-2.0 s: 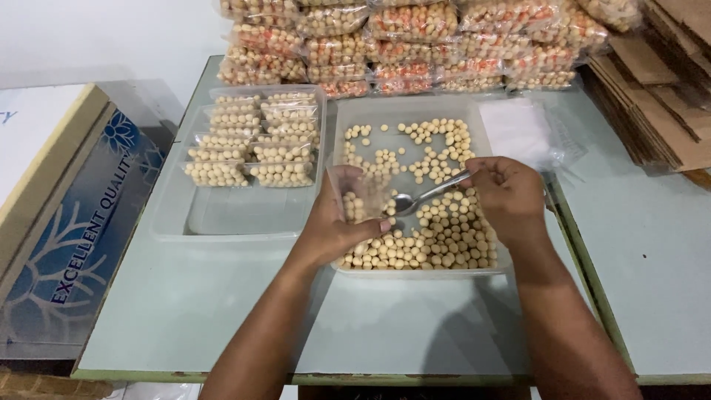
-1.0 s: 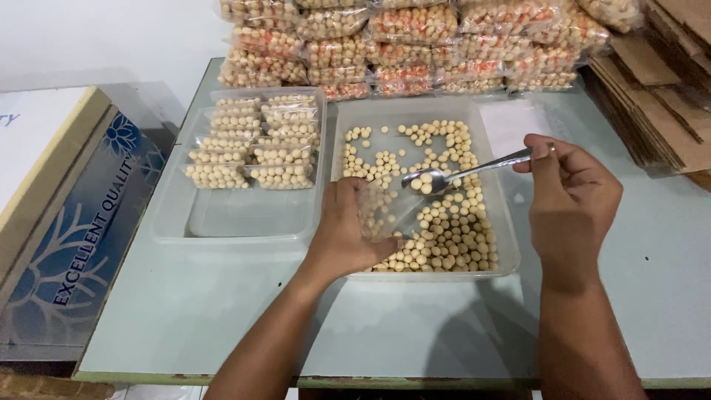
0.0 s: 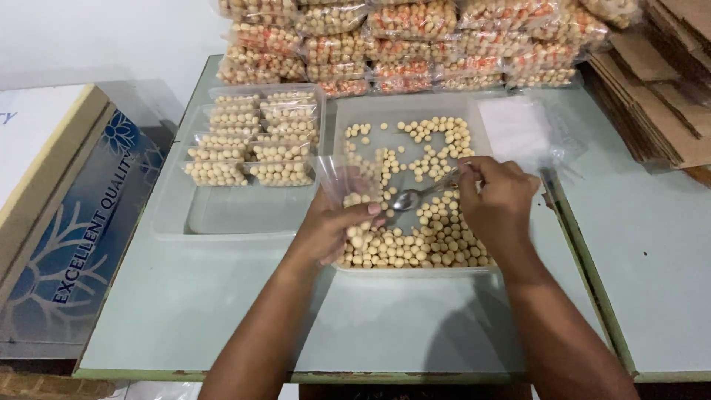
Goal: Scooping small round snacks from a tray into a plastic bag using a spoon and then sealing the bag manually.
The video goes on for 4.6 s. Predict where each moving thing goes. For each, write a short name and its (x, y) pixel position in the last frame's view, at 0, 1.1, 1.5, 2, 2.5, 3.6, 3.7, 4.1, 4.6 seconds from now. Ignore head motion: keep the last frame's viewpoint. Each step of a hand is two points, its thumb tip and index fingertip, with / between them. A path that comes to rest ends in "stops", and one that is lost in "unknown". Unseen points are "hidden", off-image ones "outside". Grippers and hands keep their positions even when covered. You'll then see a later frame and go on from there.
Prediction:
metal spoon: (435, 189) (424, 197) (425, 197) (468, 173) (472, 174) (442, 186) (436, 190) (435, 187) (425, 198)
small clear plastic bag of round snacks: (353, 202) (354, 203) (354, 203) (373, 196) (381, 202) (349, 205) (349, 205) (357, 194) (358, 194)
left hand: (380, 207)/(363, 176) (382, 209)/(358, 173) (384, 210)/(354, 172) (385, 222)/(351, 172) (387, 229)/(362, 176) (363, 213)/(367, 174) (366, 214)/(367, 175) (383, 221)/(357, 174) (379, 218)/(353, 173)
right hand: (464, 170)/(460, 169) (455, 175)/(449, 177) (459, 174)/(451, 174) (524, 149)/(513, 143) (534, 140)/(522, 142) (473, 162)/(471, 161) (468, 165)/(466, 164) (469, 167)/(464, 164) (454, 180)/(450, 178)

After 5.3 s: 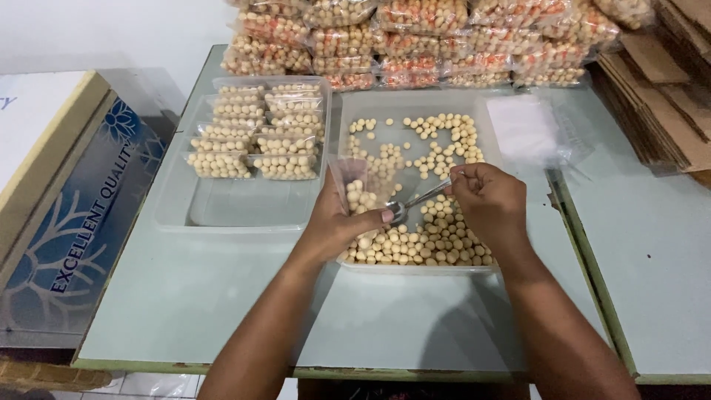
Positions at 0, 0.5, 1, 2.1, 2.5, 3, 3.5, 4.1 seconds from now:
metal spoon: (427, 194) (429, 193) (448, 181) (486, 144) (412, 202) (355, 241) hidden hidden
small clear plastic bag of round snacks: (366, 191) (366, 190) (376, 194) (373, 193) (345, 189) (352, 198) (399, 191) (403, 198)
left hand: (385, 217)/(359, 169) (382, 216)/(358, 170) (390, 220)/(358, 164) (391, 216)/(355, 167) (353, 188)/(352, 154) (340, 183)/(364, 152) (397, 211)/(379, 158) (407, 231)/(394, 197)
right hand: (457, 176)/(453, 173) (458, 177)/(454, 175) (497, 158)/(485, 155) (558, 161)/(558, 152) (423, 212)/(425, 232) (368, 266)/(376, 251) (405, 216)/(414, 193) (406, 221)/(410, 191)

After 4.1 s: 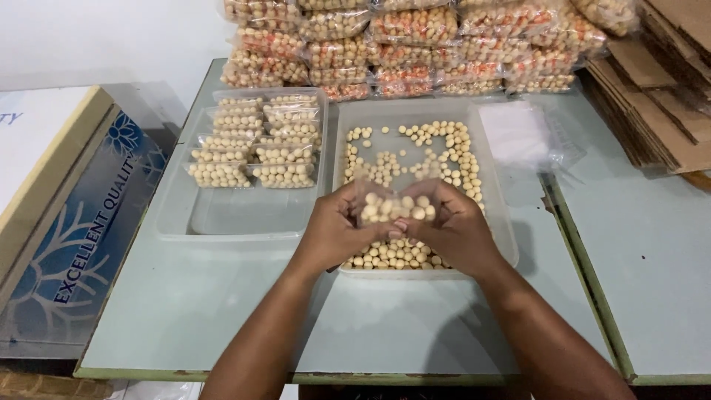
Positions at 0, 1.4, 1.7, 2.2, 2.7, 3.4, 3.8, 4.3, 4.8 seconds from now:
small clear plastic bag of round snacks: (397, 203) (393, 202) (394, 203) (394, 203) (394, 208) (392, 210) (393, 208) (392, 212) (391, 218)
left hand: (401, 235)/(387, 202) (390, 223)/(381, 197) (398, 232)/(388, 188) (392, 232)/(386, 193) (401, 241)/(391, 194) (399, 231)/(392, 198) (395, 236)/(386, 197) (399, 234)/(391, 204) (401, 241)/(393, 207)

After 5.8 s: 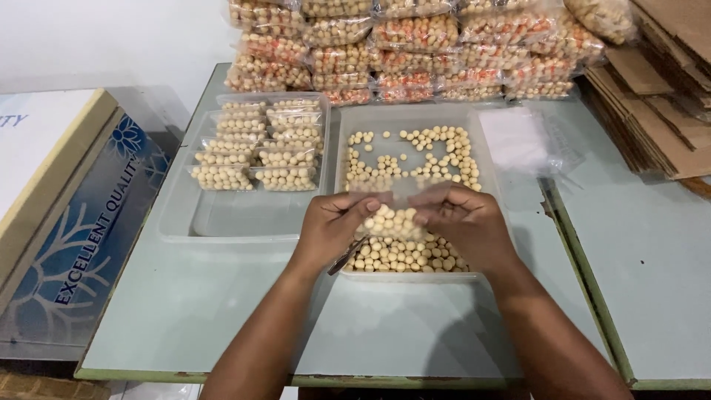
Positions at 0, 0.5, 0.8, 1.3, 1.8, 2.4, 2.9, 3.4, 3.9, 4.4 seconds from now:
small clear plastic bag of round snacks: (392, 213) (396, 223) (398, 221) (396, 212) (397, 212) (398, 208) (400, 207) (394, 191) (396, 178) (395, 178)
left hand: (380, 198)/(386, 194) (395, 217)/(391, 209) (394, 219)/(387, 209) (380, 211)/(379, 207) (400, 221)/(394, 202) (387, 205)/(384, 198) (389, 206)/(386, 199) (382, 194)/(377, 197) (364, 185)/(361, 183) (358, 184)/(358, 183)
right hand: (410, 218)/(412, 205) (410, 225)/(411, 211) (412, 218)/(412, 215) (420, 202)/(418, 205) (419, 200)/(421, 212) (419, 203)/(417, 204) (425, 200)/(435, 204) (425, 192)/(430, 202) (434, 187)/(442, 200) (433, 192)/(442, 204)

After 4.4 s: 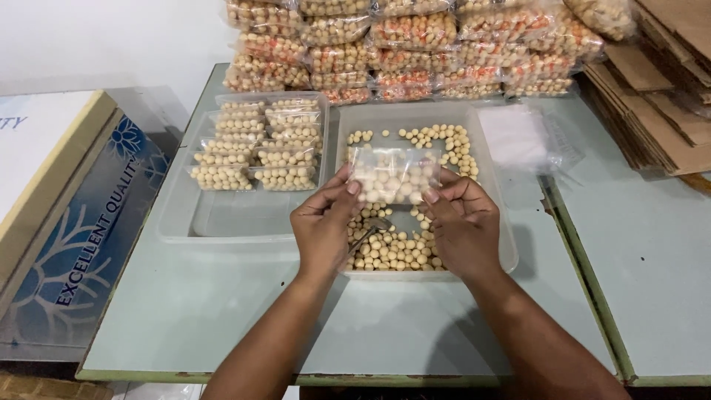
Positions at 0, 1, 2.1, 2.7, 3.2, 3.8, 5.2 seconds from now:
metal spoon: (357, 244) (357, 244) hidden hidden (352, 244) (368, 236) (425, 204)
small clear plastic bag of round snacks: (393, 178) (400, 184) (393, 225) (376, 203) (344, 182) (346, 184) (352, 186)
left hand: (356, 184)/(357, 183) (367, 191)/(365, 199) (405, 259)/(397, 216) (398, 243)/(376, 181) (375, 204)/(340, 169) (375, 207)/(346, 174) (377, 202)/(350, 173)
right hand: (431, 191)/(441, 203) (444, 188)/(455, 205) (414, 216)/(416, 202) (448, 186)/(444, 175) (350, 293)/(334, 262) (369, 255)/(376, 258) (456, 192)/(449, 192)

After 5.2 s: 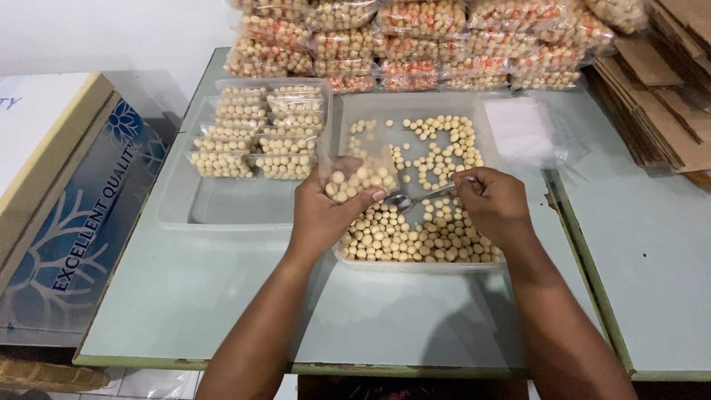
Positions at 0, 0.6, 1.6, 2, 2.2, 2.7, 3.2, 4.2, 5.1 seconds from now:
metal spoon: (433, 194) (433, 195) (433, 193) (432, 197) (434, 195) (459, 165) (469, 160) (486, 144) (434, 198)
small clear plastic bag of round snacks: (359, 174) (361, 176) (364, 179) (364, 180) (366, 182) (388, 206) (387, 219) (380, 186) (369, 183)
left hand: (384, 191)/(356, 161) (386, 194)/(359, 163) (390, 198)/(363, 165) (388, 198)/(360, 163) (388, 200)/(361, 164) (395, 231)/(381, 212) (397, 237)/(387, 232) (392, 216)/(377, 181) (387, 200)/(371, 171)
right hand: (463, 183)/(455, 184) (462, 183)/(455, 182) (467, 181)/(456, 179) (463, 183)/(455, 182) (465, 178)/(455, 180) (505, 154)/(493, 151) (522, 144)/(509, 143) (545, 146)/(531, 141) (465, 181)/(455, 179)

